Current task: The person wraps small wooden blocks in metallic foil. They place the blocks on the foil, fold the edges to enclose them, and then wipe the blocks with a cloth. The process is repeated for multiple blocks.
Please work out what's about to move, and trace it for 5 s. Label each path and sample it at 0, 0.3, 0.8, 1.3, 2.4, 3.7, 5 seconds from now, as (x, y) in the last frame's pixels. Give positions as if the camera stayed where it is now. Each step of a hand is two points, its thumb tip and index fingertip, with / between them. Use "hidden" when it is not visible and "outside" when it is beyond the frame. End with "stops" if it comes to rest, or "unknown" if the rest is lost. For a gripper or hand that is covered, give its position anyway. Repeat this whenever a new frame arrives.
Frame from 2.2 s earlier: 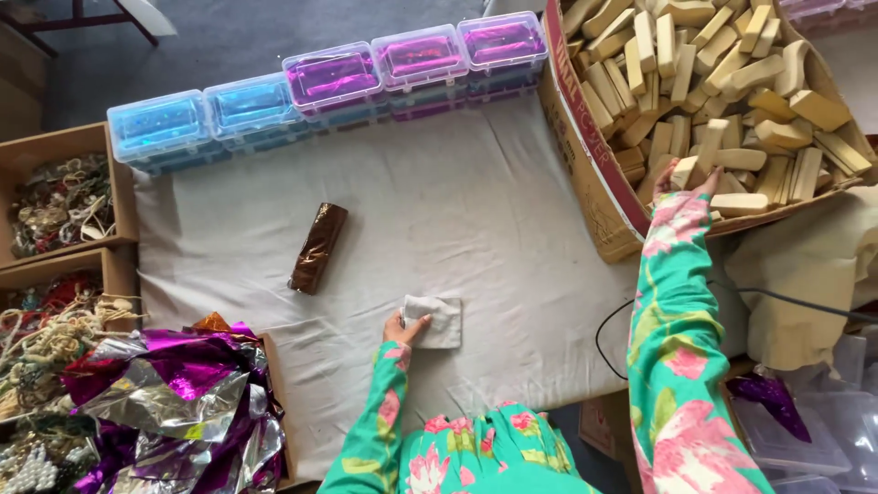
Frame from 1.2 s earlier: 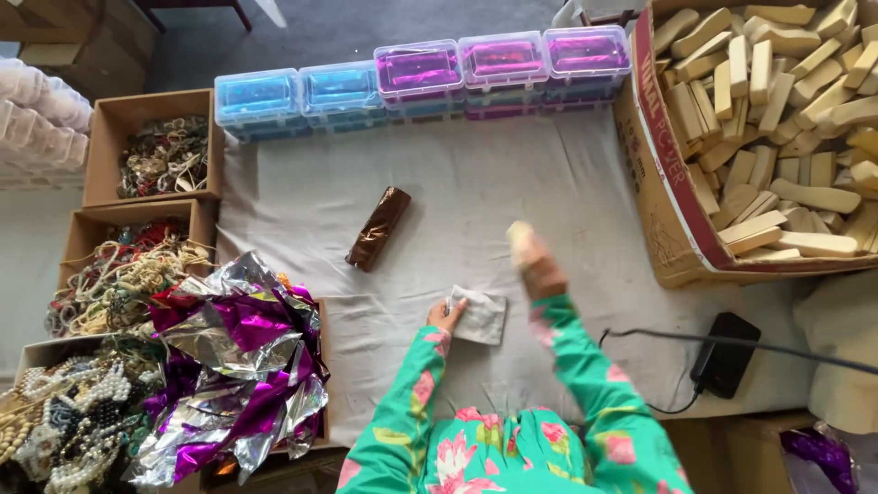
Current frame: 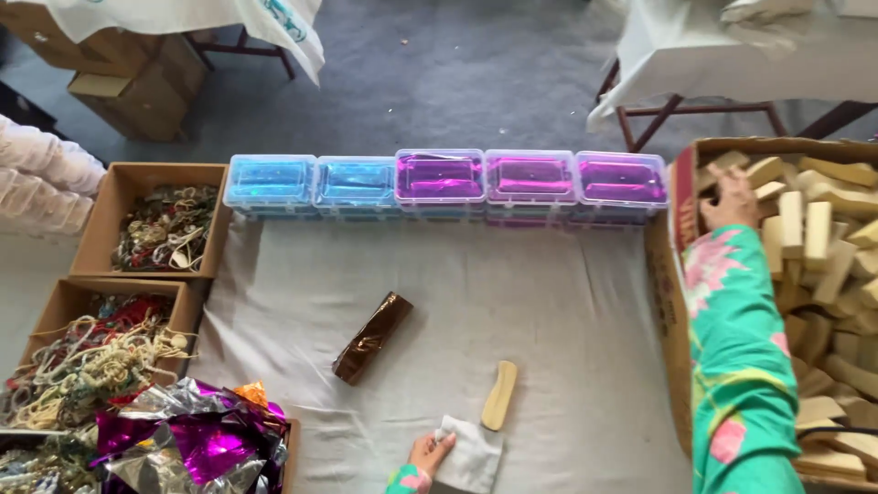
curved wooden block: hidden hidden hidden hidden (462, 408) (443, 404) (484, 429)
left hand: (454, 436)/(460, 434) (461, 444)/(466, 445) (459, 442)/(465, 443) (463, 439)/(468, 440) (464, 428)/(465, 426) (464, 427)/(481, 406) (462, 454)/(453, 424)
right hand: (699, 201)/(712, 165) (714, 200)/(706, 178) (716, 217)/(731, 204) (710, 234)/(736, 237) (467, 418)/(482, 404) (475, 458)/(465, 437) (483, 473)/(465, 444)

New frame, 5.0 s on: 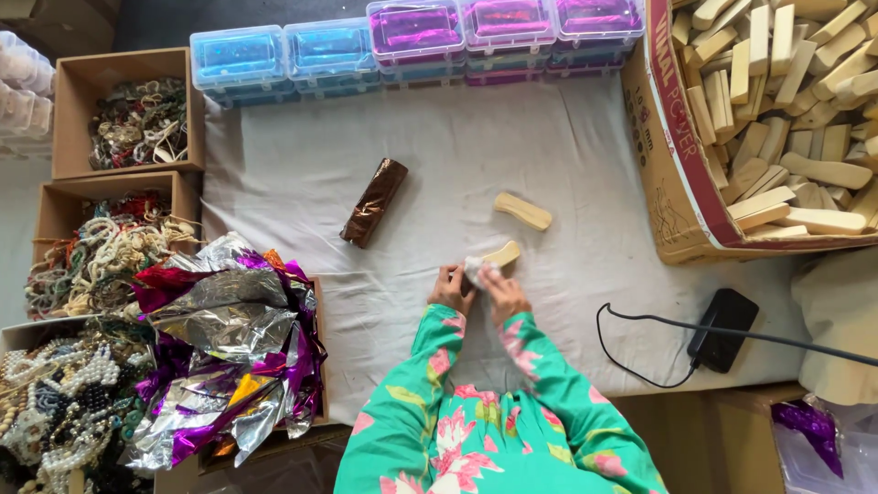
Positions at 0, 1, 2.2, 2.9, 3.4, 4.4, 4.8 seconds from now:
small white cloth: (479, 270) (475, 271) (499, 246) (483, 257) (480, 268) stops
right hand: (499, 294)/(481, 270) (490, 294)/(472, 272) (521, 276)/(499, 249) (509, 283)/(490, 257) (501, 287)/(481, 261) (500, 293)/(481, 272) (498, 293)/(480, 269)

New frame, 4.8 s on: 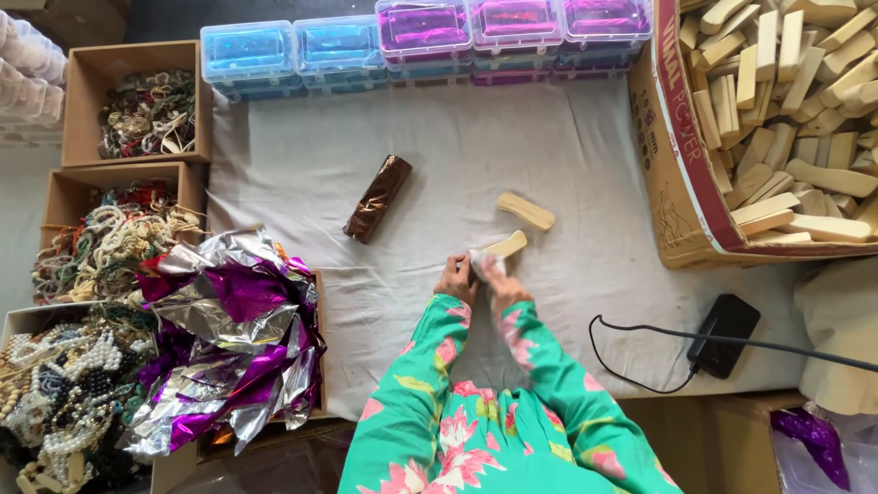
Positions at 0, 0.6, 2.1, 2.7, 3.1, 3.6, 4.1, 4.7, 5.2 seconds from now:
small white cloth: (486, 262) (489, 253) (494, 247) (507, 231) (496, 253) (487, 257) (506, 238) (503, 241) (498, 248)
right hand: (501, 289)/(483, 265) (516, 282)/(491, 254) (512, 273)/(493, 249) (521, 254)/(504, 230) (521, 276)/(503, 254) (507, 277)/(492, 256) (526, 266)/(505, 239) (515, 269)/(500, 242) (514, 274)/(497, 248)

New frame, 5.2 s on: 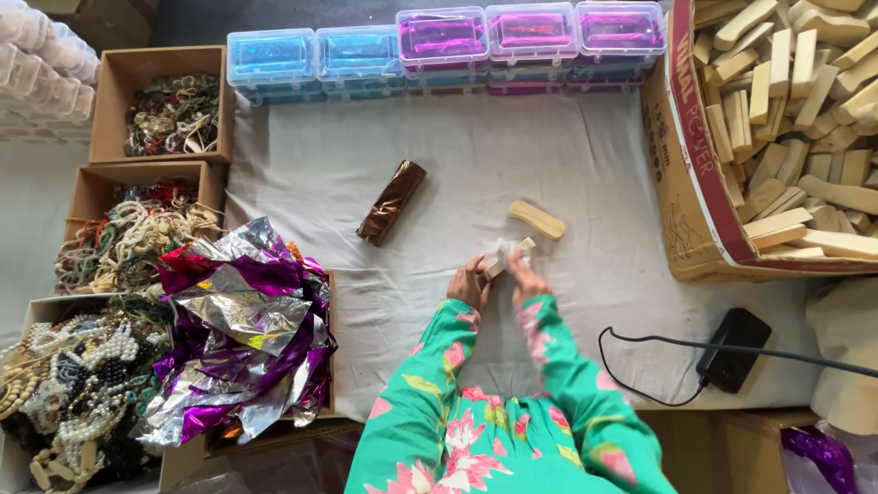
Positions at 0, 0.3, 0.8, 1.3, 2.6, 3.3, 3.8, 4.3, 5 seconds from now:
small white cloth: (509, 254) (532, 250) (513, 246) (505, 246) (488, 273) (515, 246) (509, 245) (510, 241) (493, 270)
right hand: (524, 281)/(509, 253) (534, 268)/(520, 246) (525, 269)/(507, 248) (523, 267)/(504, 249) (502, 291)/(484, 275) (527, 267)/(508, 248) (522, 268)/(502, 247) (521, 264)/(503, 244) (500, 285)/(481, 269)

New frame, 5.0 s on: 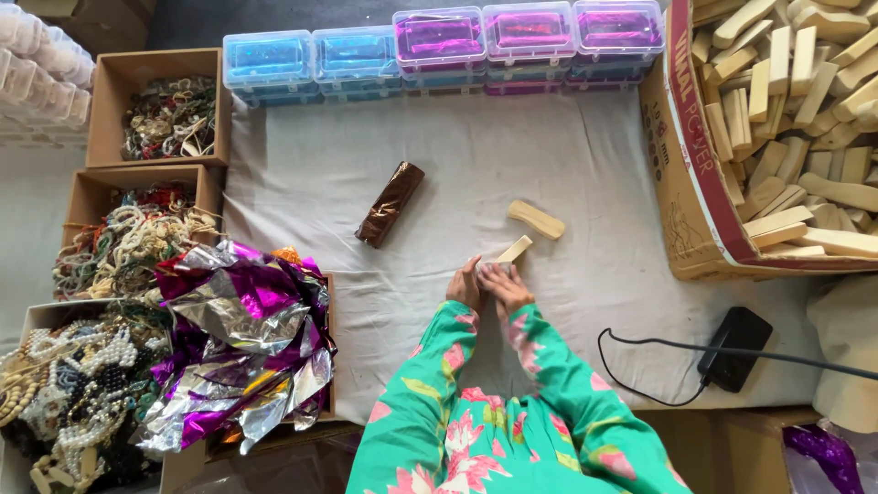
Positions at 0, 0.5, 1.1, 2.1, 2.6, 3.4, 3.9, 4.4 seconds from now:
small white cloth: (494, 270) (495, 267) (506, 244) (497, 250) (505, 238) (484, 268) (484, 263) (491, 257)
right hand: (502, 285)/(483, 269) (507, 283)/(489, 264) (520, 262)/(505, 243) (524, 267)/(504, 249) (527, 261)/(507, 239) (500, 287)/(480, 264) (499, 286)/(482, 264) (512, 281)/(491, 256)

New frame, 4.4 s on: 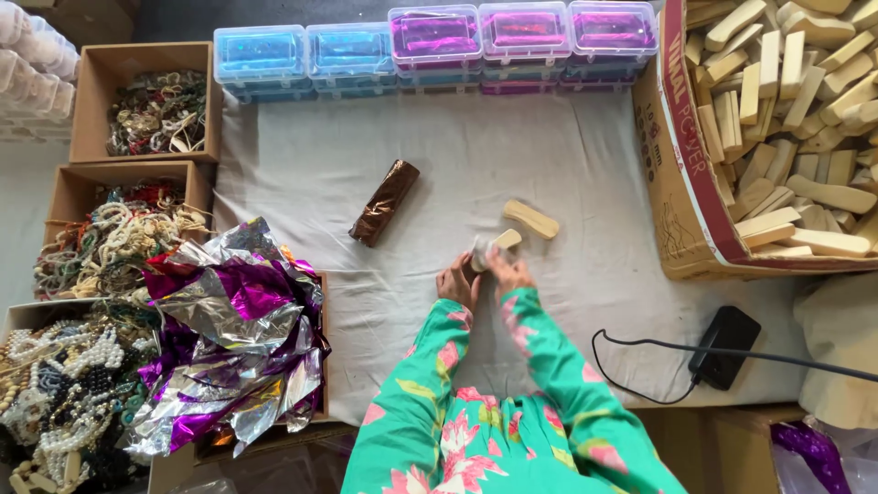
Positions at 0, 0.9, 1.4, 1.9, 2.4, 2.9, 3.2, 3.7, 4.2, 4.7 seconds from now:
small white cloth: (487, 252) (506, 227) (500, 232) (507, 230) (501, 230) (485, 246) (484, 241) (504, 230) stops
right hand: (507, 276)/(488, 251) (521, 254)/(502, 230) (516, 256)/(497, 234) (521, 260)/(501, 237) (519, 258)/(498, 235) (499, 266)/(483, 251) (503, 262)/(488, 243) (517, 260)/(502, 238) stops

